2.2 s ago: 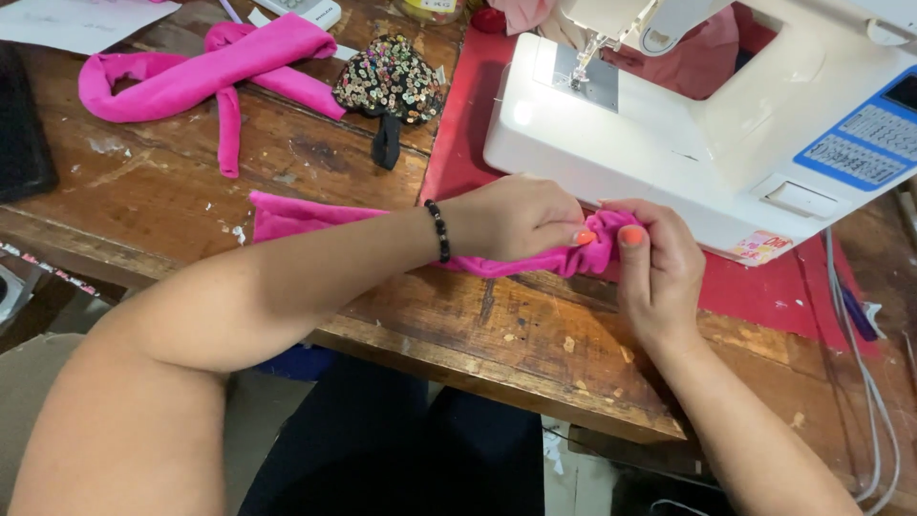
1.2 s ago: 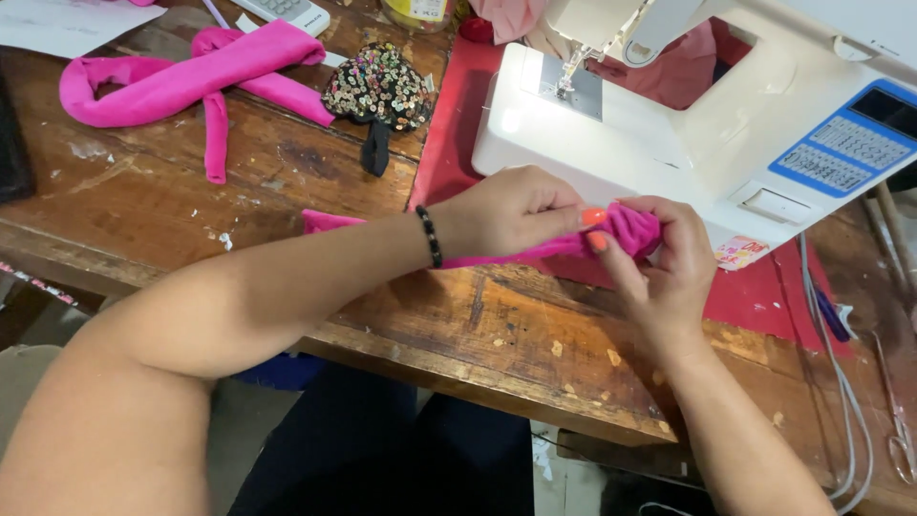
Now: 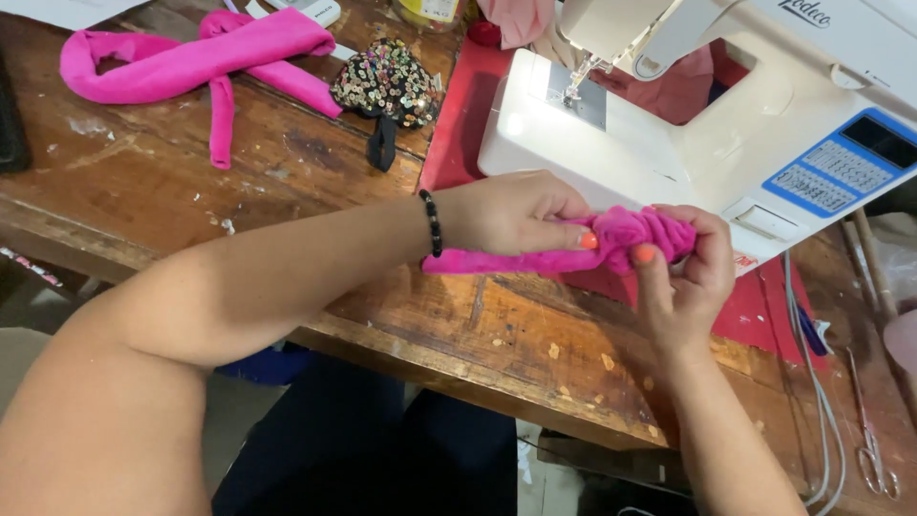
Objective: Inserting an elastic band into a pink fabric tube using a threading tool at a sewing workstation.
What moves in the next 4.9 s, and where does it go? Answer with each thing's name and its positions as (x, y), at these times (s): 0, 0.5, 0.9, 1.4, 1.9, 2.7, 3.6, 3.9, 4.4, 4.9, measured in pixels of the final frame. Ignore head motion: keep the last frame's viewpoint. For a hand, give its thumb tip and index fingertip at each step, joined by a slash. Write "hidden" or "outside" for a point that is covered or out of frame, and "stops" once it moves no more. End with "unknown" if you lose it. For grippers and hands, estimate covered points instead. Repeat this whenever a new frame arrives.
pink fabric tube: (602, 251) (617, 236) (596, 258) (616, 258) (654, 236) (679, 239) (658, 246) (641, 240) (641, 191) (625, 203)
left hand: (586, 246)/(575, 263) (576, 252)/(566, 266) (602, 233)/(569, 268) (580, 265)/(583, 269) (582, 253)/(574, 268) (579, 236)/(580, 257) (593, 257)/(598, 239) (581, 240)/(589, 238) (577, 172)/(599, 169) (473, 162)/(477, 154)
right hand: (636, 247)/(667, 213) (643, 239)/(696, 208) (580, 257)/(655, 223) (576, 289)/(654, 224) (655, 242)/(716, 215) (697, 245)/(742, 224) (625, 254)/(693, 228) (731, 255)/(687, 212) (726, 211)/(717, 202) (810, 194)/(784, 177)

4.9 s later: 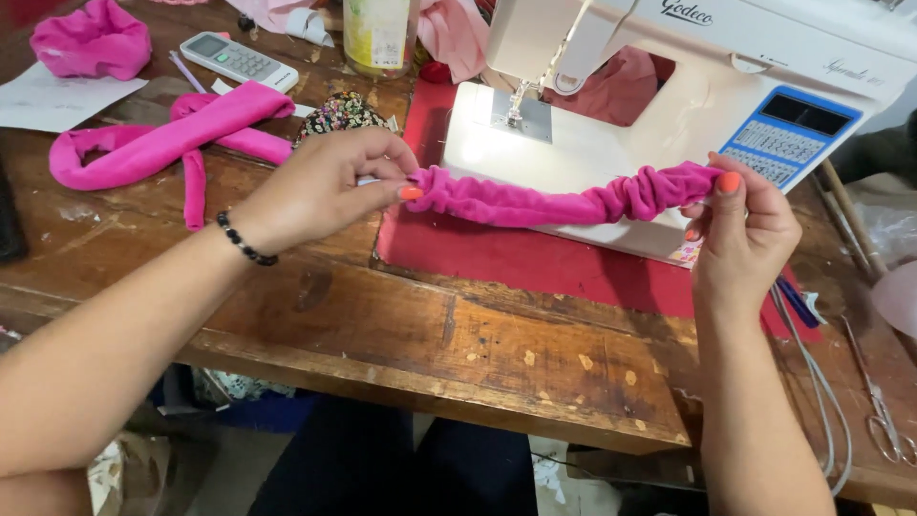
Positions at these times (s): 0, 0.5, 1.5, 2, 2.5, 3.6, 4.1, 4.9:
pink fabric tube: (562, 206) (557, 260) (551, 266) (560, 268) (555, 273) (527, 243) (534, 256) (524, 255)
light blue and red pen: (367, 179) (263, 199) (351, 221) (425, 331) hidden hidden hidden hidden
white elastic band: (698, 217) (709, 214) (722, 250) (721, 276) (745, 312) (581, 251) (593, 236) (581, 255)
left hand: (412, 190)/(416, 182) (225, 206)/(250, 193) (329, 224)/(335, 211) (382, 336)/(387, 312) unknown
right hand: (731, 173)/(713, 161) (739, 174)/(717, 169) (684, 226)/(683, 222) (681, 270)/(695, 257) (702, 289)/(714, 281) (541, 256)/(547, 265) (564, 246)/(562, 237) (563, 263)/(555, 264)

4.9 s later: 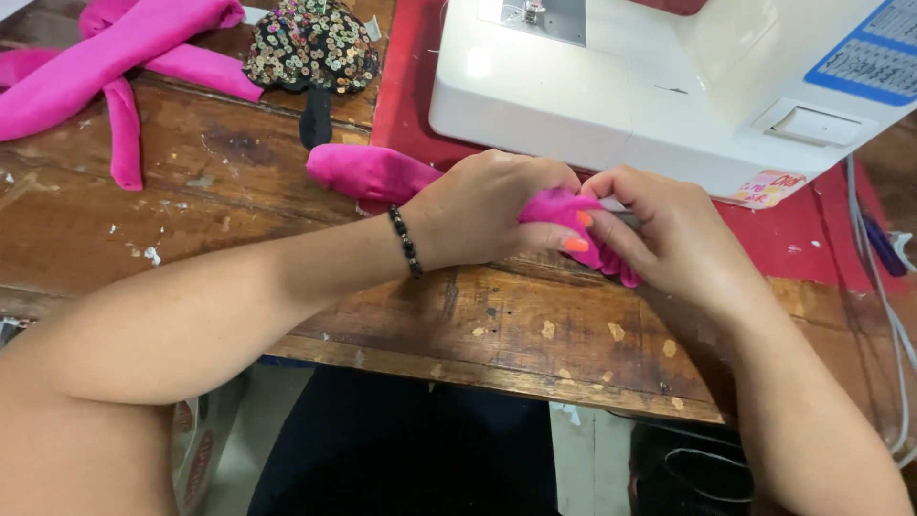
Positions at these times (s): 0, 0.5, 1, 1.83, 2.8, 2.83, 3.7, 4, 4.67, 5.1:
pink fabric tube: (542, 209) (527, 193) (381, 207) stops
white elastic band: (616, 208) (816, 195) (831, 289) (591, 296) outside outside (383, 358) (469, 229) (483, 229) (486, 231)
left hand: (578, 248)/(562, 208) (495, 198)/(484, 184) (586, 332)/(620, 188) (574, 323)/(587, 294) (392, 461)/(446, 418) (380, 455)/(433, 406) (441, 290)/(474, 242) (560, 176)/(576, 147) (523, 189)/(554, 161) (526, 197)/(549, 175)
right hand: (592, 217)/(582, 219) outside/(884, 139) outside (616, 332)/(622, 282) outside (588, 512)/outside unknown

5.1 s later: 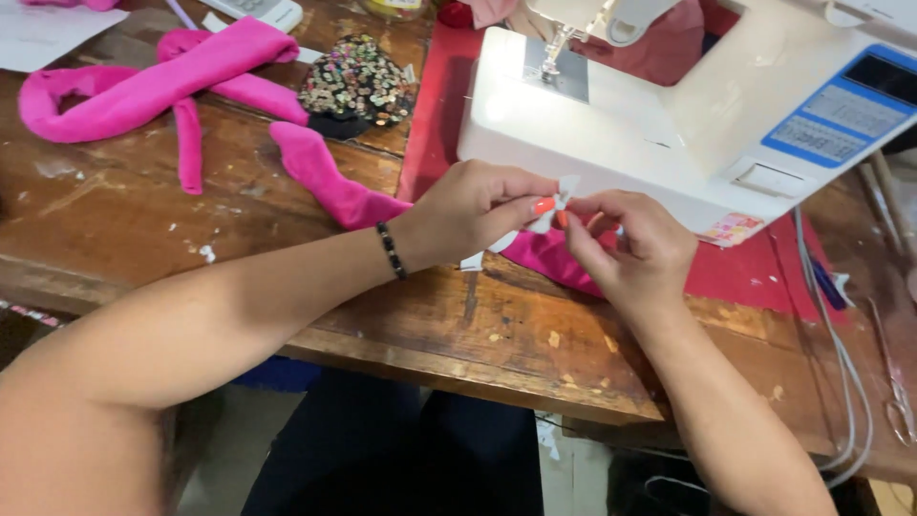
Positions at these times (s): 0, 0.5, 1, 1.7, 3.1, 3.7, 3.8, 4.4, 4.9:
light blue and red pen: hidden (646, 238) (589, 177) (605, 191) (625, 226) (622, 229) (618, 231) (595, 236) (614, 215)
white elastic band: (507, 239) (525, 244) (546, 239) (546, 265) (527, 259) (510, 260) (510, 260) (502, 272) (506, 266)
left hand: (545, 211)/(563, 195) (553, 216)/(558, 178) (555, 208)/(566, 193) (567, 203)/(584, 188) (548, 214)/(555, 194) (538, 214)/(553, 201) (541, 219)/(555, 201) (535, 241)/(554, 215) (530, 233)/(546, 213)
right hand: (566, 212)/(576, 207) (646, 230)/(642, 200) (613, 224)/(628, 199) (606, 214)/(609, 179) (578, 224)/(582, 203) (570, 217)/(578, 211) (571, 218)/(580, 216) (579, 219)/(581, 218) (573, 229)/(574, 225)

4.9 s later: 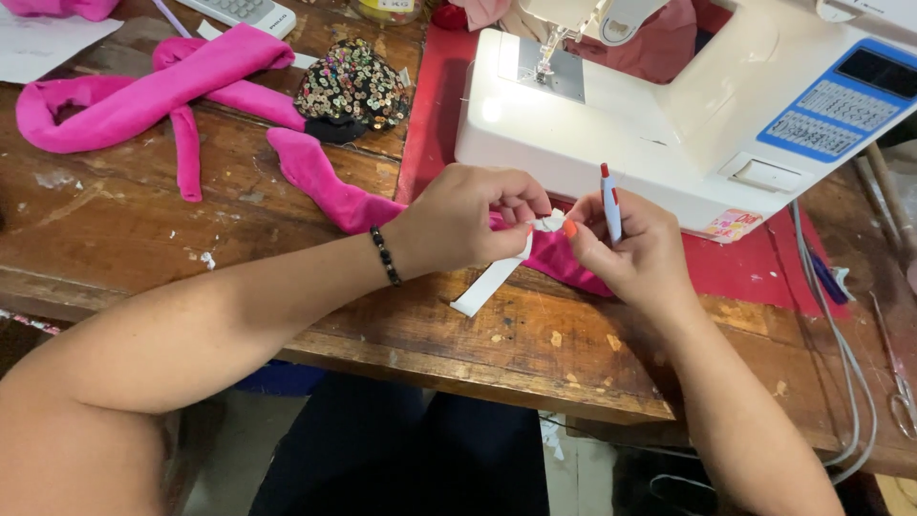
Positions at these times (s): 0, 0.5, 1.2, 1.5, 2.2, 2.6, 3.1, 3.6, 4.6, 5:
light blue and red pen: (612, 212) (612, 206) (608, 218) (610, 217) (601, 219) (590, 216) (577, 228) (591, 236) (608, 222) (603, 242)
white elastic band: (506, 265) (484, 269) (457, 290) (439, 296) (436, 290) (438, 295) (436, 289) (429, 295) (527, 288) (539, 292)
left hand: (528, 231)/(545, 211) (536, 221)/(546, 212) (555, 208)/(550, 204) (543, 207)/(535, 207) (542, 226)/(544, 222) (536, 218)/(530, 215) (541, 201)/(522, 207) (526, 226)/(546, 210) (537, 227)/(547, 219) (532, 217)/(537, 205)
right hand: (571, 226)/(573, 223) (571, 225)/(574, 225) (571, 212)/(570, 226) (561, 221)/(567, 229) (561, 222)/(561, 228) (551, 230)/(553, 229) (552, 238)/(550, 233) (559, 222)/(556, 219) (556, 222)/(558, 207) (554, 223)/(562, 210)

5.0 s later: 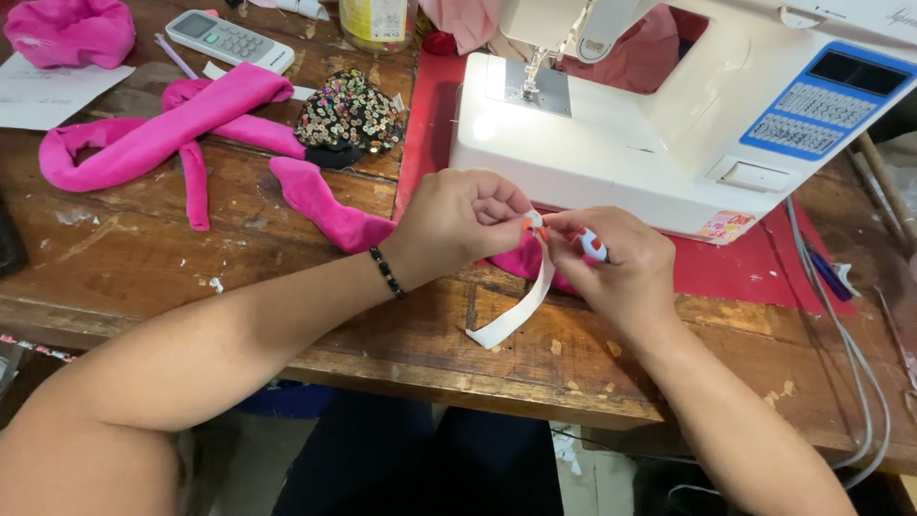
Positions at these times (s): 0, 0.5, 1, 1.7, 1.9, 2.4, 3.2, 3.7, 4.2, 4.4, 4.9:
light blue and red pen: (592, 247) (559, 270) (562, 277) (614, 227) (618, 220) (574, 215) (543, 228) (536, 228) (545, 228) (548, 221) (535, 225)
white elastic band: (533, 298) (524, 302) (522, 310) (553, 313) (550, 313) (455, 293) (446, 316) (446, 314) (445, 312) (442, 310) (443, 303)
left hand: (522, 226)/(526, 214) (520, 238)/(525, 224) (516, 250)/(520, 242) (509, 218)/(513, 212) (543, 244)/(543, 204) (531, 203)/(549, 214) (535, 234)/(531, 225) (527, 227)/(528, 198) (521, 218)/(537, 212) (524, 222)/(539, 209) (522, 204)/(532, 213)
right hand: (544, 231)/(550, 218) (544, 232)/(542, 234) (541, 260)/(543, 251) (558, 236)/(561, 236) (560, 223)/(566, 224) (580, 204)/(557, 205) (557, 228)/(542, 211) (546, 235)/(540, 210) (554, 225)/(550, 209) (555, 224)/(560, 212) (561, 229)/(570, 169)

